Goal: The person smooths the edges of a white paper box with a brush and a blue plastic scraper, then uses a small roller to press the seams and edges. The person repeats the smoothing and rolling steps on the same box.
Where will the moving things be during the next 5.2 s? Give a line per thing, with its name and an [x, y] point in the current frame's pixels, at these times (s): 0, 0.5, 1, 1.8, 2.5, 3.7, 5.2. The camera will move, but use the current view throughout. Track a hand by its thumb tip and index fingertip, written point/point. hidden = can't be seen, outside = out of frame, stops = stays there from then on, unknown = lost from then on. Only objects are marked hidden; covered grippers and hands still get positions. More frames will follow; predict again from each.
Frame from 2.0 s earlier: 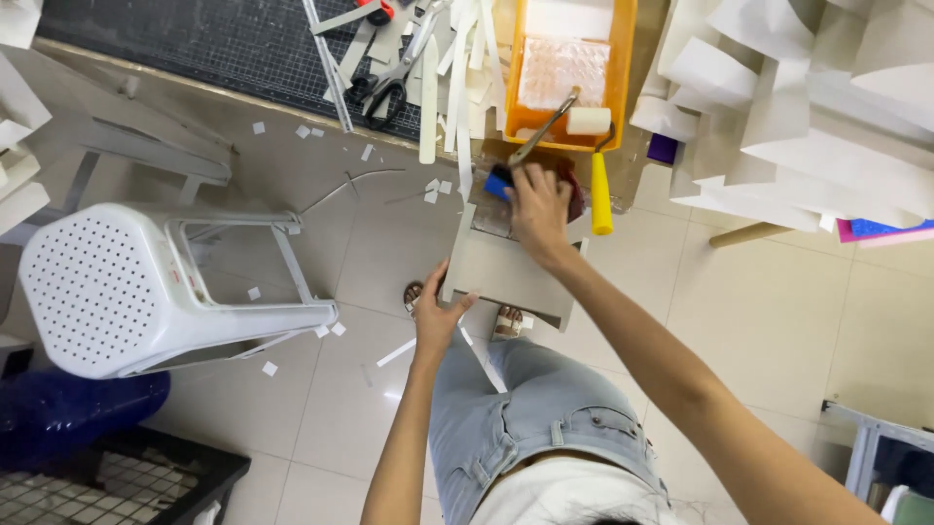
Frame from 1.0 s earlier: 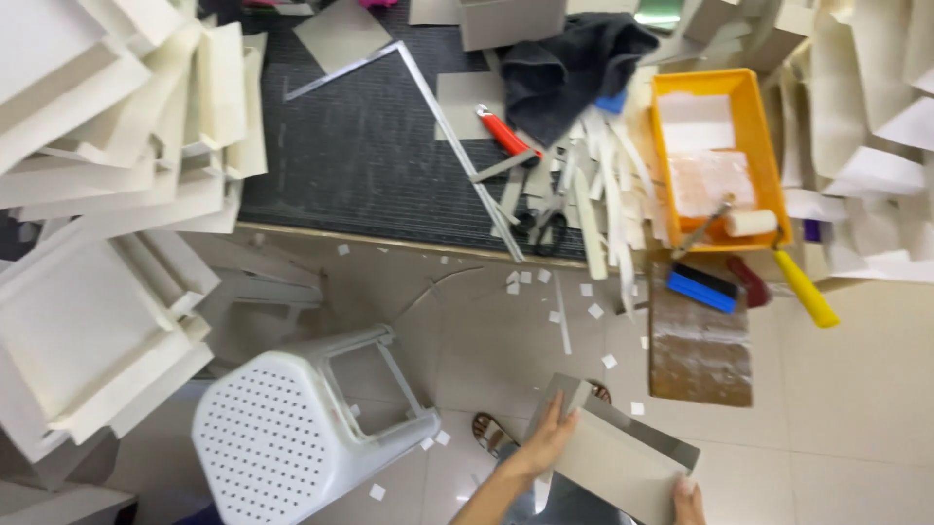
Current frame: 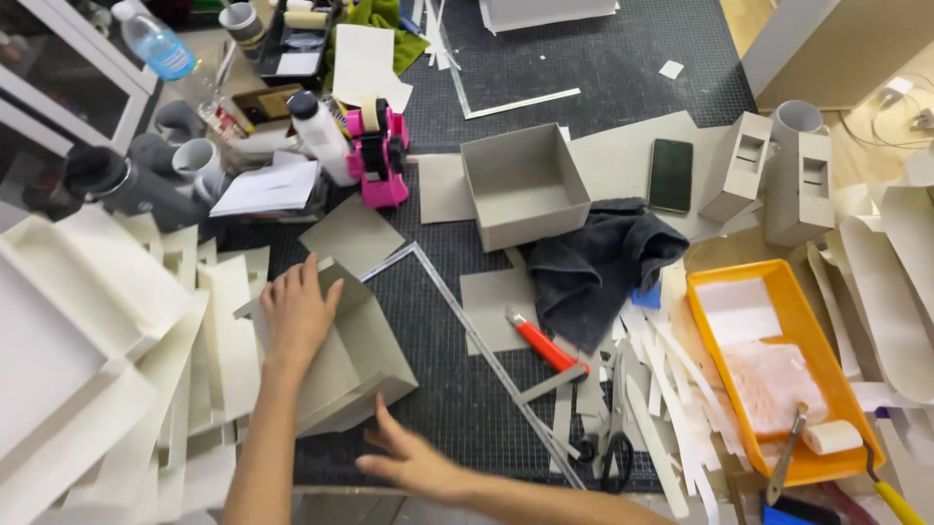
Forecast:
open grey box with taped corners: [522, 187] [527, 210] outside outside outside outside outside
small roller with yellow handle: [870, 472] [870, 472] [870, 472] [870, 472] [870, 472] [870, 472] [848, 399]
left hand: [337, 283]/[312, 256] [361, 308]/[348, 326] outside outside outside outside [796, 473]/[804, 467]
right hand: [363, 461]/[380, 396] [551, 229]/[542, 220] outside outside outside outside [872, 437]/[868, 409]

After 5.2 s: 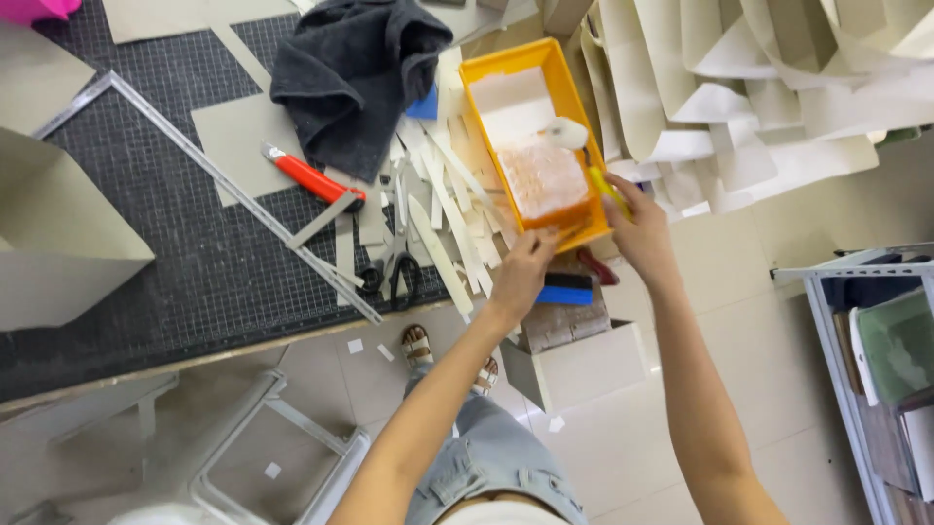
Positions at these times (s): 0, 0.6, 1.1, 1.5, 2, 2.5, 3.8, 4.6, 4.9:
open grey box with taped corners: [578, 366] [578, 366] [578, 366] [578, 366] [578, 366] [589, 369] [567, 398] [567, 419] [571, 430]
small roller with yellow handle: [594, 172] [560, 150] [582, 203] [556, 188] [595, 166] [628, 261] [696, 381] [698, 386] [693, 390]
left hand: [554, 250]/[559, 243] [550, 245]/[548, 243] [551, 256]/[545, 240] [552, 256]/[546, 243] [509, 311]/[527, 284] [566, 421]/[523, 346] [598, 423]/[608, 394] [585, 454]/[613, 442] [596, 464]/[611, 443]
right hand: [604, 199]/[604, 175] [572, 169]/[568, 151] [594, 221]/[588, 205] [566, 212]/[560, 197] [602, 179]/[603, 168] [656, 308]/[640, 280] [714, 405]/[692, 388] [715, 411]/[692, 394] [711, 414]/[688, 395]

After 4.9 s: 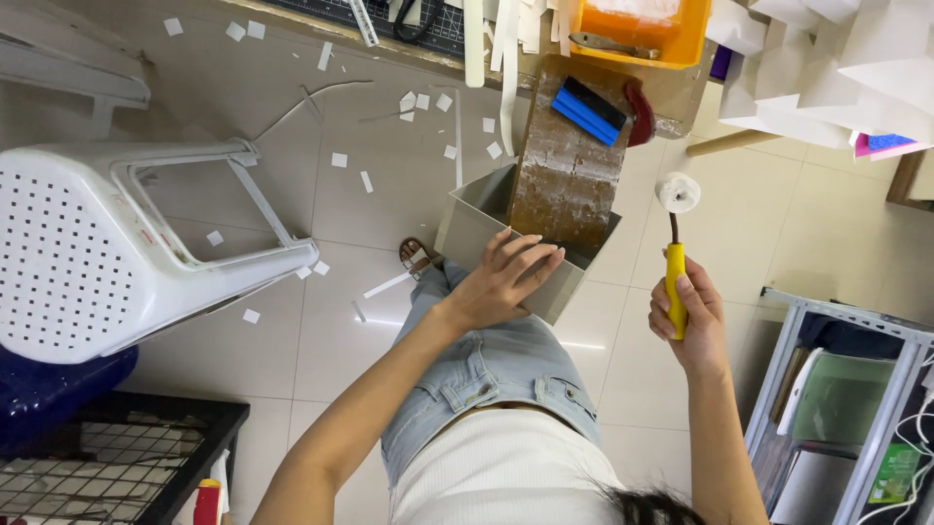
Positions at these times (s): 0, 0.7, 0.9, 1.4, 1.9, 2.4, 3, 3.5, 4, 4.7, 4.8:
open grey box with taped corners: [525, 244] [524, 258] [526, 258] [519, 255] [526, 262] [542, 221] [564, 220] [571, 232] [572, 235] [576, 230] [577, 226]
small roller with yellow handle: [676, 255] [668, 261] [670, 262] [674, 264] [668, 263] [660, 255] [661, 245] [618, 237] [569, 217] [592, 194] [618, 202]
left hand: [534, 290]/[564, 259] [559, 315]/[590, 275] [559, 316]/[589, 278] [497, 299]/[519, 290] [490, 300]/[505, 294] [494, 256]/[493, 177] [518, 252]/[518, 170] [523, 252]/[521, 168] [523, 252]/[521, 168] [532, 249]/[504, 169] [544, 238]/[462, 217]
right hand: [684, 278]/[670, 253] [677, 286]/[661, 259] [677, 287]/[663, 261] [679, 287]/[666, 260] [675, 287]/[660, 261] [667, 282]/[653, 255] [695, 265]/[669, 244] [652, 256]/[620, 238] [598, 233]/[571, 216] [632, 209]/[604, 193] [648, 217]/[617, 197]

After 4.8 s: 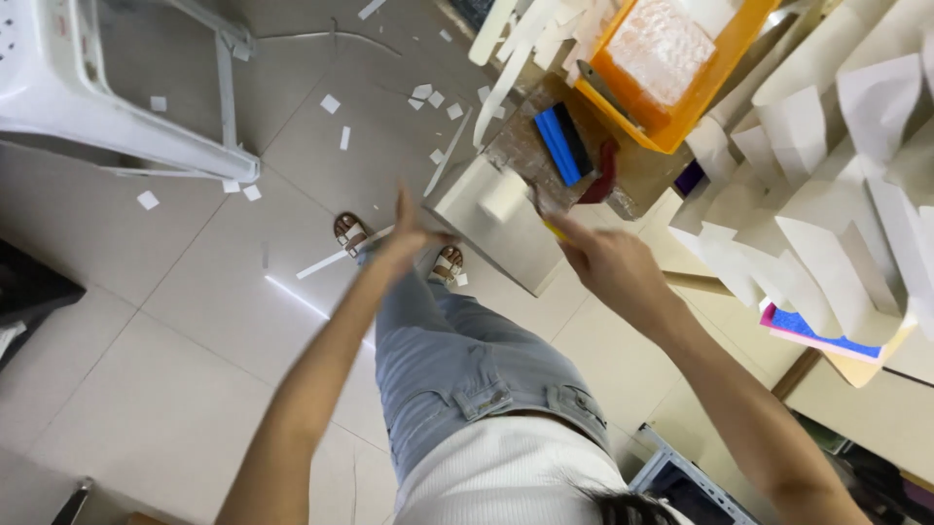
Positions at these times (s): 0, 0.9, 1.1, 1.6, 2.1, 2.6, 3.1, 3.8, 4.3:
open grey box with taped corners: [496, 223] [476, 205] [473, 204] [478, 206] [475, 208] [463, 204] [478, 202] stops
small roller with yellow handle: [543, 219] [570, 252] [580, 262] [565, 287] [502, 242] [432, 190] [562, 282] [585, 264] [561, 240]
left hand: [466, 238]/[402, 183] [454, 231]/[484, 254] [454, 231]/[483, 251] [455, 233]/[478, 254] [453, 235]/[471, 258] [457, 236]/[478, 265] [454, 237]/[512, 274] stops
right hand: [563, 246]/[544, 214] [593, 276]/[575, 251] [597, 289]/[580, 262] [583, 309]/[569, 289] [518, 270]/[504, 243] [455, 212]/[436, 192] [581, 311]/[564, 287] [603, 283]/[589, 260] [566, 242]/[543, 218]

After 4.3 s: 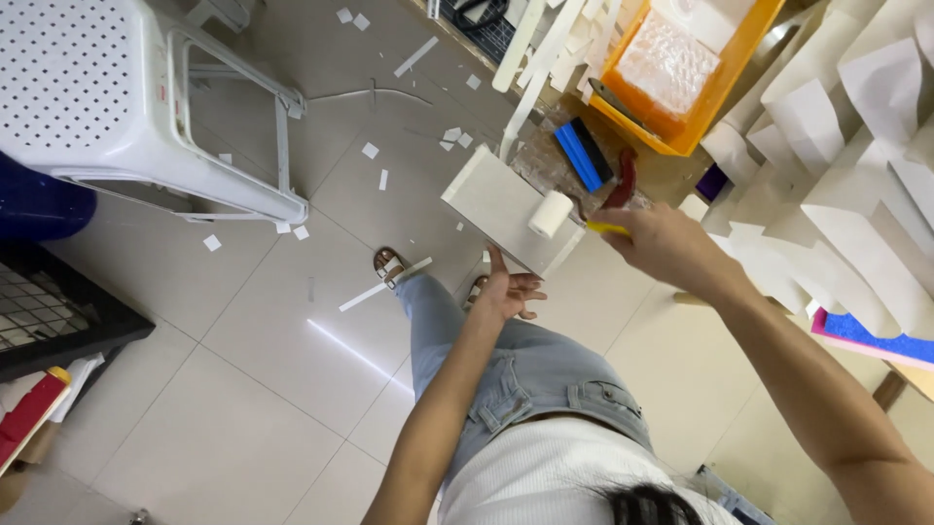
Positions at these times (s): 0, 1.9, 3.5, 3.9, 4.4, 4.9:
open grey box with taped corners: [511, 211] [512, 231] [511, 208] stops
small roller with yellow handle: [587, 225] [699, 244] hidden [683, 48] outside [742, 17]
left hand: [493, 243]/[542, 276] [502, 258]/[517, 254] outside outside outside [461, 257]/[470, 276]
right hand: [592, 226]/[569, 206] [729, 277]/[707, 242] unknown

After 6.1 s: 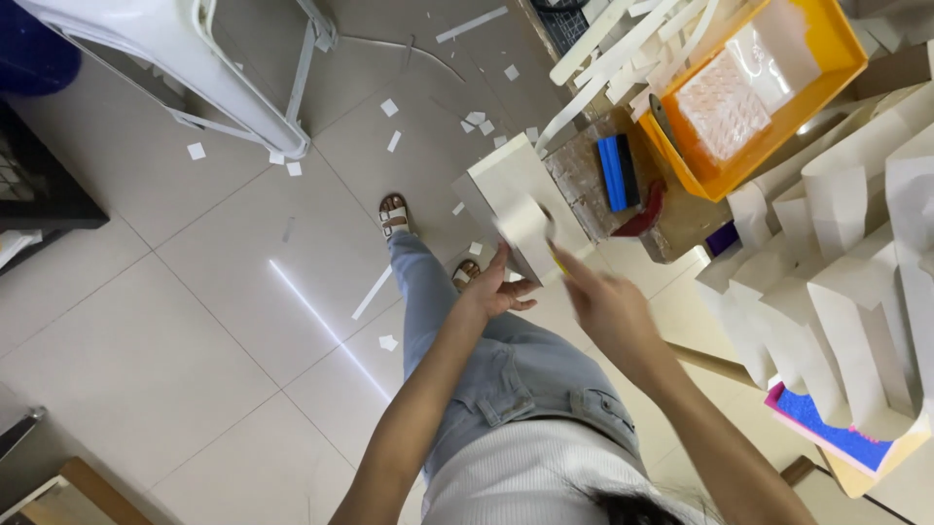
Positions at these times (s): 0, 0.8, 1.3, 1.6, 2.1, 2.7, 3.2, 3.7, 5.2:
small roller with yellow handle: [550, 246] [563, 194] [617, 275] [617, 281] [580, 259] [568, 277] [502, 173] [564, 242] [744, 157]
left hand: [502, 232]/[510, 253] [504, 239]/[525, 247] [496, 235]/[512, 250] [497, 232]/[503, 257] [504, 239]/[500, 262] [509, 243]/[508, 253] [508, 246]/[505, 258] [510, 248]/[508, 255] [485, 209]/[467, 183]
right hand: [564, 276]/[550, 248] [577, 226]/[563, 202] [627, 298]/[613, 271] [628, 302]/[616, 277] [600, 299]/[588, 271] [585, 321]/[575, 294] [513, 212]/[502, 187] [575, 267]/[563, 243] [723, 196]/[761, 178]

